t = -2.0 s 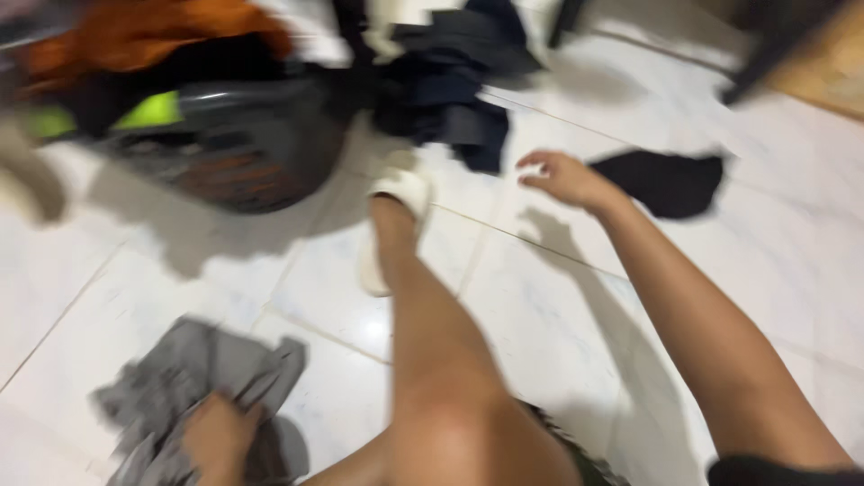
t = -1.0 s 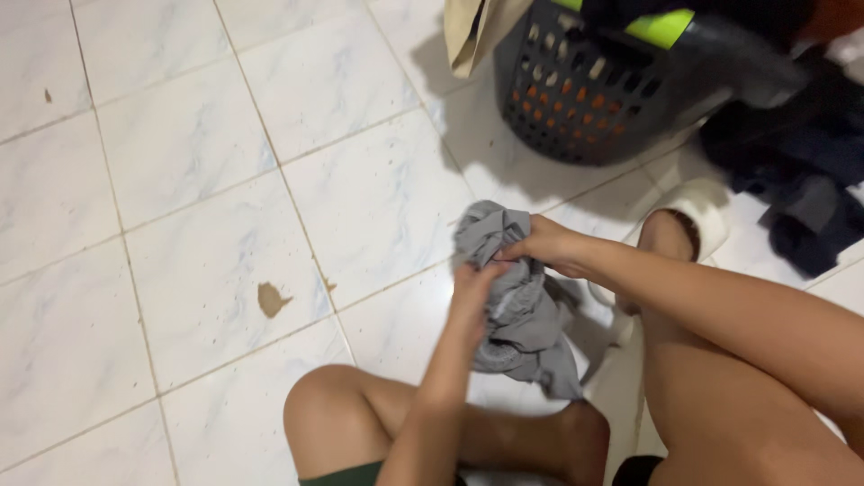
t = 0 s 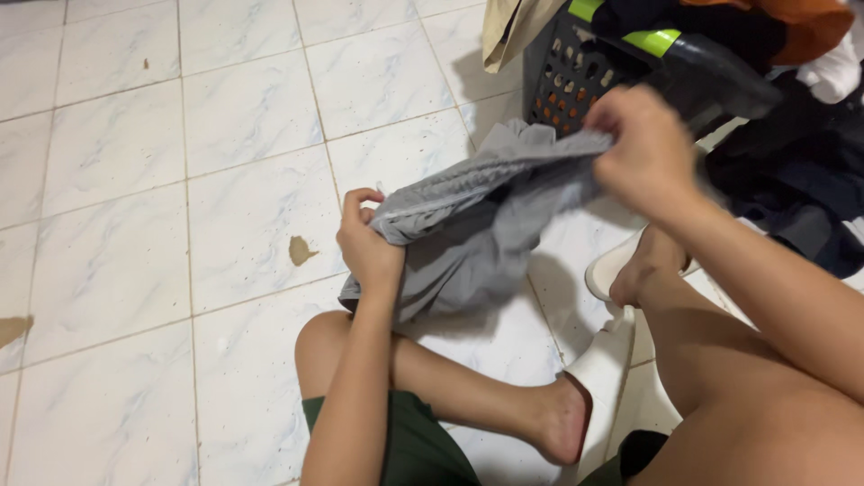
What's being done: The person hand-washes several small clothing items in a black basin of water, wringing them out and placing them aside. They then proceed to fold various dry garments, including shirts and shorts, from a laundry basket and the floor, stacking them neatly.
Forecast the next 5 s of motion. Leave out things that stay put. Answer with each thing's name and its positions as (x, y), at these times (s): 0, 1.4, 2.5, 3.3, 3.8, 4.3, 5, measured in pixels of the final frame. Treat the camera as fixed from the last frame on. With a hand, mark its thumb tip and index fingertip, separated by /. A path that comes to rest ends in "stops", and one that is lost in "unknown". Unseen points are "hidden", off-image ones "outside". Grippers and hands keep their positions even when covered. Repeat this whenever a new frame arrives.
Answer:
gray drawstring shorts: (473, 223) (619, 164) (484, 167) (521, 242) (532, 242) (525, 236) (479, 233)
left hand: (401, 212)/(380, 210) (515, 273)/(510, 250) (480, 156)/(531, 138) (384, 169)/(411, 176) (506, 280)/(478, 187) (449, 214)/(457, 196) (443, 228)/(458, 223)
right hand: (611, 151)/(597, 124) (623, 104)/(580, 110) (514, 231)/(508, 187) (586, 175)/(596, 165) (601, 129)/(573, 138) (614, 165)/(619, 154) (535, 249)/(509, 216)

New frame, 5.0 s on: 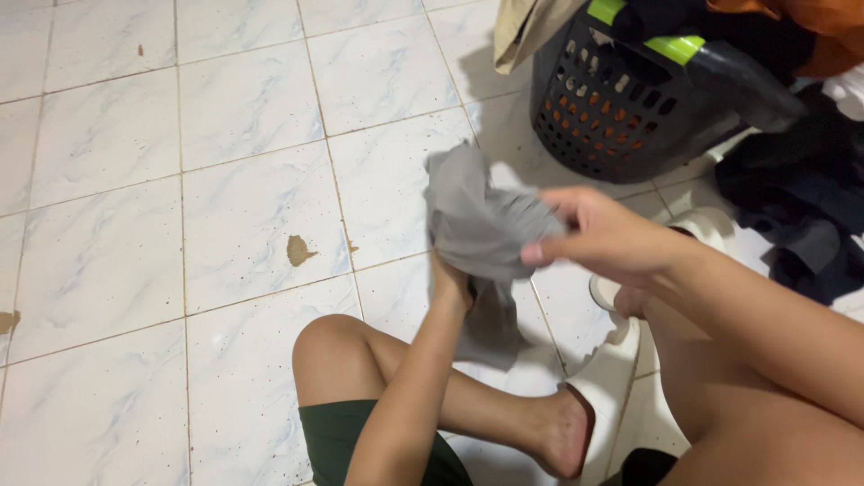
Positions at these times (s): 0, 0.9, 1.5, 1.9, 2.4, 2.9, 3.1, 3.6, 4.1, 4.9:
gray drawstring shorts: (483, 229) (510, 239) outside (5, 238) stops
dark navy shorts with gray lining: (799, 203) (799, 203) (799, 203) (799, 203) (799, 203) (799, 203) (799, 203) outside (743, 233) (559, 216)
navy blue underwear: hidden hidden hidden hidden outside outside outside outside (805, 329) (495, 257)
left hand: (445, 223)/(461, 218) (478, 262)/(464, 230) outside/(12, 225) (270, 199)/(291, 181) (512, 268)/(517, 262) (590, 265)/(596, 259) (618, 261)/(625, 258) (628, 268)/(639, 262) (620, 282)/(615, 241) (390, 212)/(382, 199)
right hand: (543, 247)/(515, 213) (538, 254)/(519, 244) (526, 248)/(508, 228) (535, 233)/(514, 209) (708, 215)/(694, 215) (742, 258)/(824, 266) (753, 255)/(835, 255) (862, 206)/outside (668, 363)/(640, 374) (557, 147)/(556, 128)

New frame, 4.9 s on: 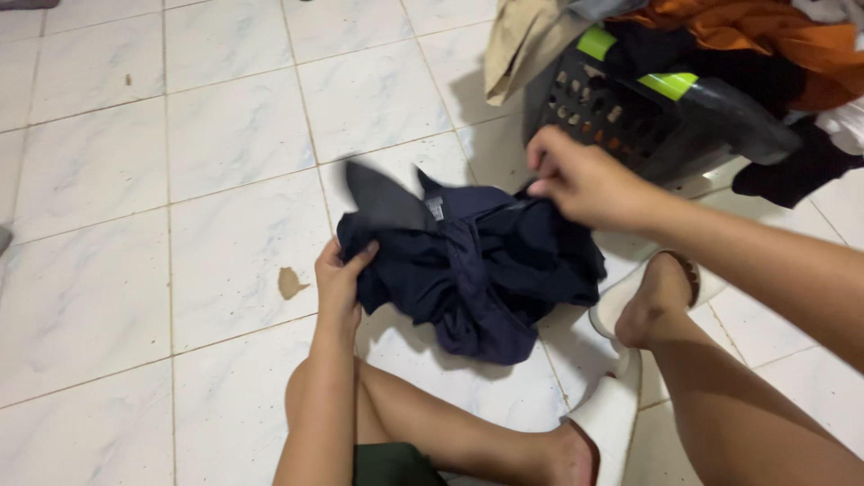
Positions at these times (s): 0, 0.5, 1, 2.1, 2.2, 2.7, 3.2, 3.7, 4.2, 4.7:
dark navy shorts with gray lining: (540, 263) (573, 242) (623, 274) (689, 357) (689, 357) (689, 357) (644, 286) (636, 299) (602, 335) (543, 293)
navy blue underwear: (479, 290) (420, 253) (429, 269) (571, 218) (587, 227) (592, 278) (861, 217) outside hidden hidden
left hand: (374, 248)/(366, 234) (340, 289)/(327, 297) (340, 257)/(335, 245) (477, 290)/(468, 277) (510, 317)/(491, 276) (548, 272)/(558, 257) (539, 292)/(521, 241) (542, 274)/(550, 266) (544, 266)/(522, 227) (444, 231)/(449, 206)
right hand: (537, 188)/(536, 171) (629, 152)/(617, 143) (716, 202)/(695, 178) (664, 149)/(619, 160) (687, 132)/(627, 148) (628, 297)/(601, 181) outside (728, 267)/(711, 221) (534, 224)/(544, 230) (568, 211)/(560, 208)

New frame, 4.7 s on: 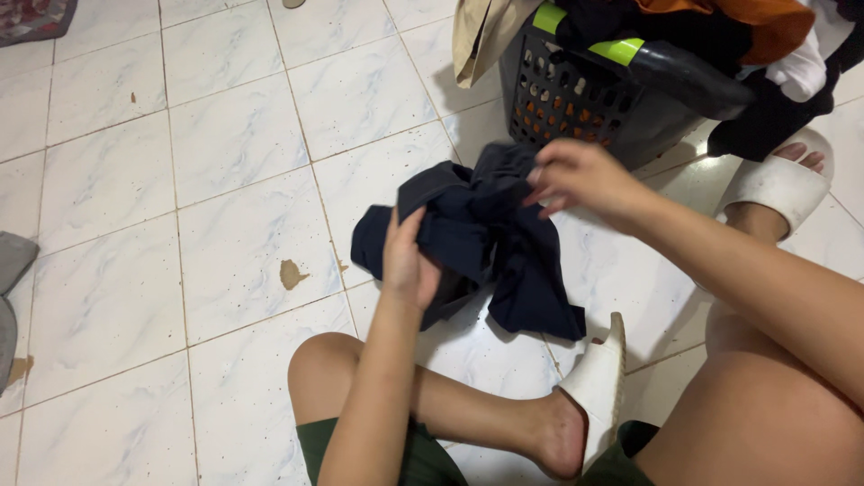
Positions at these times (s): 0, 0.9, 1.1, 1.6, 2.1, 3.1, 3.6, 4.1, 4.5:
dark navy shorts with gray lining: (479, 236) (529, 295) (539, 259) (441, 239) (451, 254) (524, 236) (509, 242) (518, 218) (523, 249)
left hand: (419, 206)/(424, 184) (506, 286)/(507, 273) (489, 245)/(502, 256) (471, 194)/(469, 224) (430, 178)/(449, 209) (441, 245)/(442, 234) (408, 225)/(387, 202) (497, 312)/(465, 270) (539, 283)/(531, 294)
right hand: (536, 180)/(531, 178) (568, 199)/(538, 191) (587, 155)/(582, 153) (509, 253)/(508, 187) (499, 279)/(476, 217) (584, 147)/(576, 141) (586, 152)/(576, 123) (595, 126)/(583, 90) (496, 216)/(462, 177)

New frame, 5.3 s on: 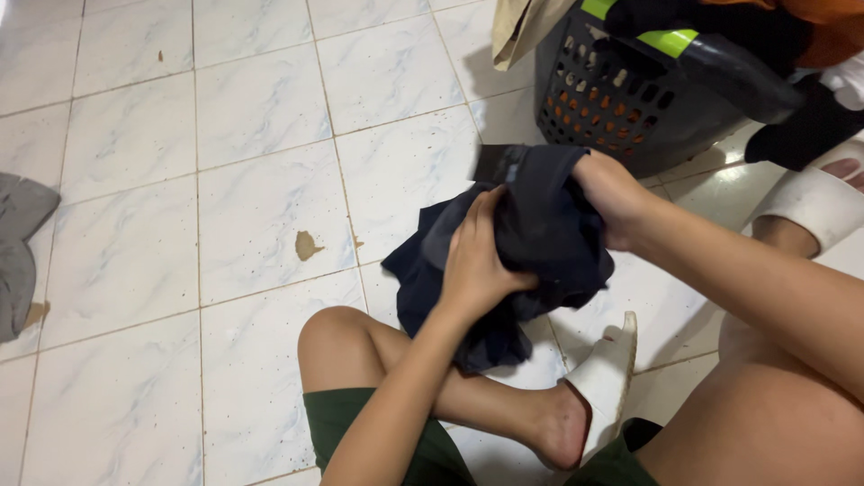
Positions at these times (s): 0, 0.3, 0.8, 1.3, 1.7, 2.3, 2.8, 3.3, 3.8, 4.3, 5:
dark navy shorts with gray lining: (520, 243) (523, 240) (508, 263) (500, 267) (483, 230) (516, 250) (482, 243) (496, 239) (525, 201) (514, 227) (498, 253)
left hand: (534, 268)/(492, 190) (479, 250)/(476, 197) (448, 207)/(478, 210) (447, 172)/(482, 169) (383, 187)/(398, 173) (505, 200)/(506, 197) (465, 206)/(481, 208) (466, 215)/(431, 182) (501, 241)/(504, 241) (510, 252)/(488, 222) (490, 230)/(487, 220)
right hand: (555, 159)/(535, 171) (590, 121)/(573, 125) (606, 137)/(598, 121) (532, 253)/(508, 225) (607, 127)/(599, 126) (574, 173)/(561, 164) (509, 245)/(498, 234) (519, 203)/(518, 208) (601, 103)/(594, 125) (554, 192)/(547, 200) (526, 231)/(521, 196)

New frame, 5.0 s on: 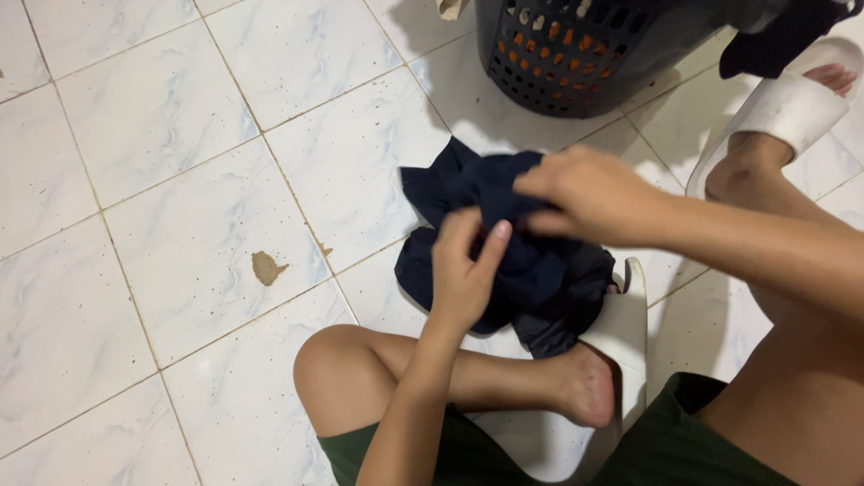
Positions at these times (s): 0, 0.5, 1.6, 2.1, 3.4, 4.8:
dark navy shorts with gray lining: (510, 250) (529, 166) (458, 249) (435, 161) (502, 212) (547, 245)
left hand: (500, 228)/(490, 214) (482, 259)/(441, 211) (396, 222)/(410, 212) (516, 217)/(457, 181) (400, 189)/(417, 177) (525, 270)/(520, 244)

